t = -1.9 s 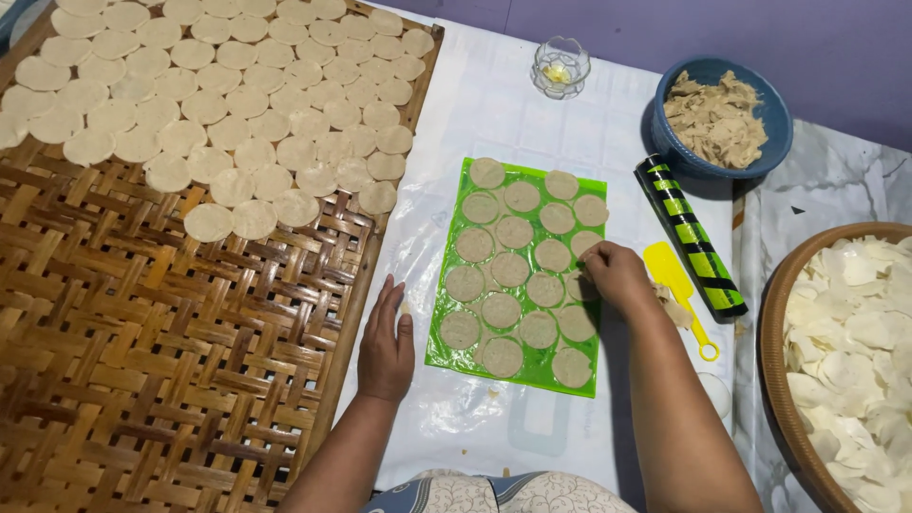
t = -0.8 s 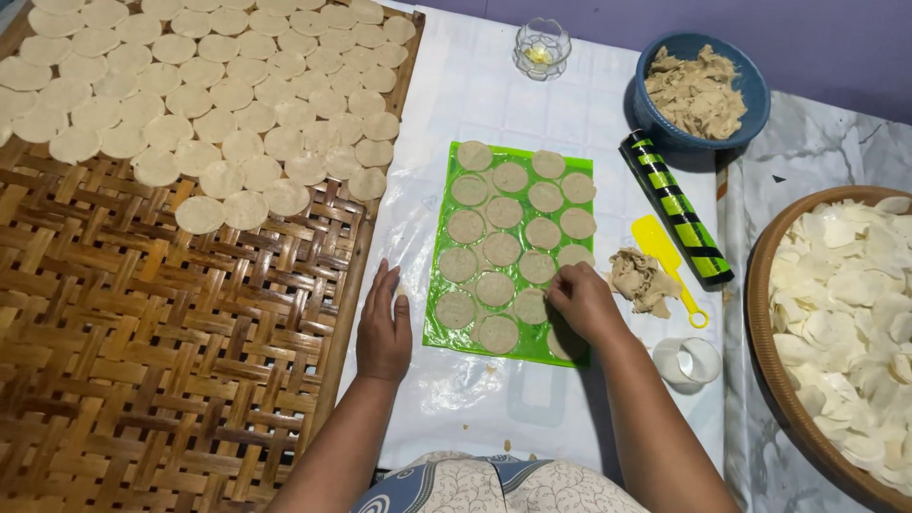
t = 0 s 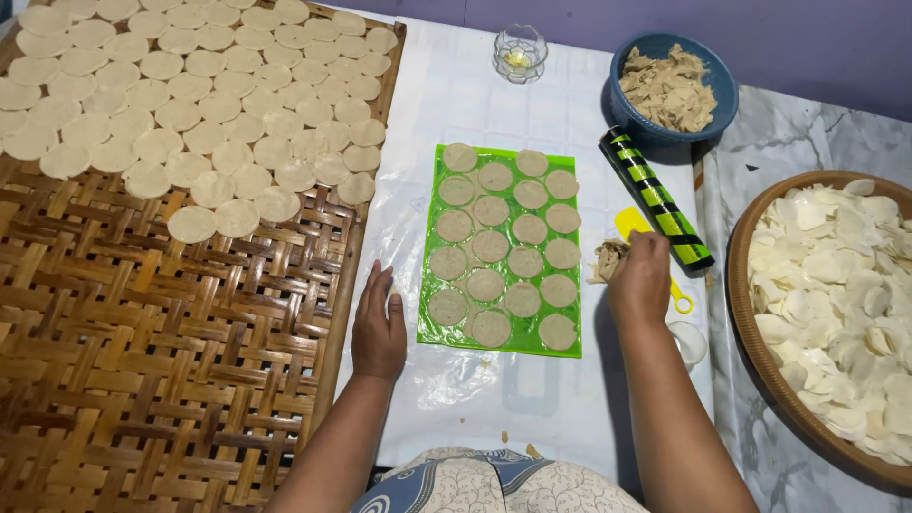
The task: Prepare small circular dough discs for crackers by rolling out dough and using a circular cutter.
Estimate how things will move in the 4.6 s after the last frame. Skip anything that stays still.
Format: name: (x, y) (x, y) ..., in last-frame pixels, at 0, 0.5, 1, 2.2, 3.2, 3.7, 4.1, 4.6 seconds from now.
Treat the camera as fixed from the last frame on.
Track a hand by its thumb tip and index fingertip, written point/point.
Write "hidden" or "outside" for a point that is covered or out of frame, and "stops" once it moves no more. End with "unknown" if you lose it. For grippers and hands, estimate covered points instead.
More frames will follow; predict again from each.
small bunch of dough trimmings: hidden hidden hidden (495, 174) (492, 269) (480, 329) (468, 384) hidden
right hand: (629, 257)/(631, 237) (626, 252)/(627, 235) (471, 268)/(484, 267) (514, 172)/(506, 172) (493, 255)/(496, 257) (467, 288)/(471, 282) (485, 383)/(480, 376) (502, 308)/(508, 303)

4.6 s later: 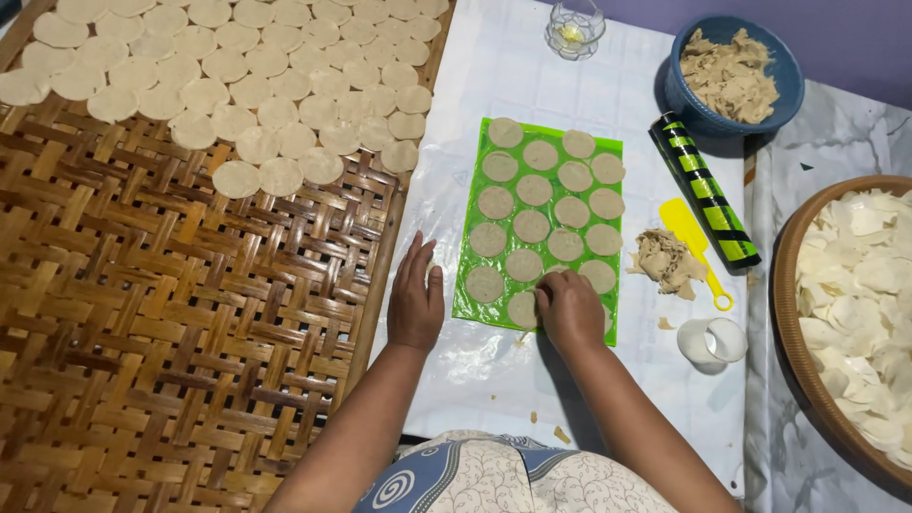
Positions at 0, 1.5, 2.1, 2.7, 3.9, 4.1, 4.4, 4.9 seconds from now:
yellow plastic spatula: (693, 244) (693, 244) (687, 233) (693, 239) (629, 372) (630, 374) (630, 371) (632, 361)
left hand: (436, 267)/(435, 242) (436, 268)/(435, 245) (434, 268)/(435, 245) (435, 269)/(436, 245) (430, 271)/(434, 247) (426, 269)/(429, 245) (449, 270)/(445, 242) (589, 338)/(591, 326)
right hand: (537, 295)/(543, 291) (544, 293)/(547, 292) (700, 247)/(710, 245) (717, 281)/(729, 266) (649, 426)/(647, 388) (642, 422)/(643, 389) (642, 416)/(642, 387) (651, 408)/(649, 379)

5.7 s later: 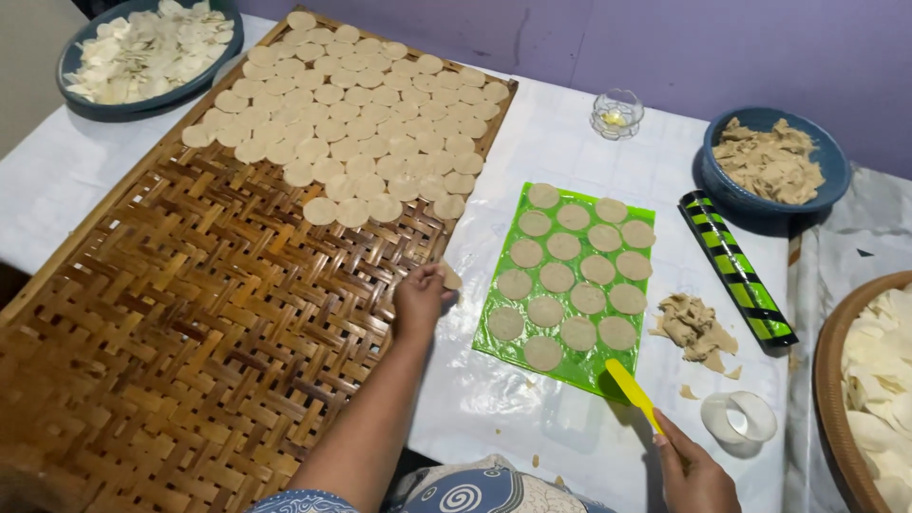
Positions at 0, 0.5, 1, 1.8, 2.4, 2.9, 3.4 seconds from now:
yellow plastic spatula: (634, 393) (612, 385) (608, 379) (645, 372) (632, 354) (547, 352) (540, 349)
round dough disc: (447, 276) (432, 213) (418, 207) (404, 204) stops
round dough disc: (617, 332) (617, 332) (617, 332) (617, 332) (608, 318) (509, 321) (378, 252)
left hand: (440, 277)/(441, 271) (425, 213)/(428, 212) (406, 210)/(410, 213) (420, 234)/(423, 234) (504, 302)/(513, 300) (502, 319)/(505, 316) (364, 248)/(372, 241)
right hand: (660, 444)/(657, 422) (637, 437)/(636, 411) (632, 431)/(629, 407) (661, 425)/(663, 404) (644, 397)/(648, 373) (574, 392)/(566, 365) (570, 386)/(565, 362)

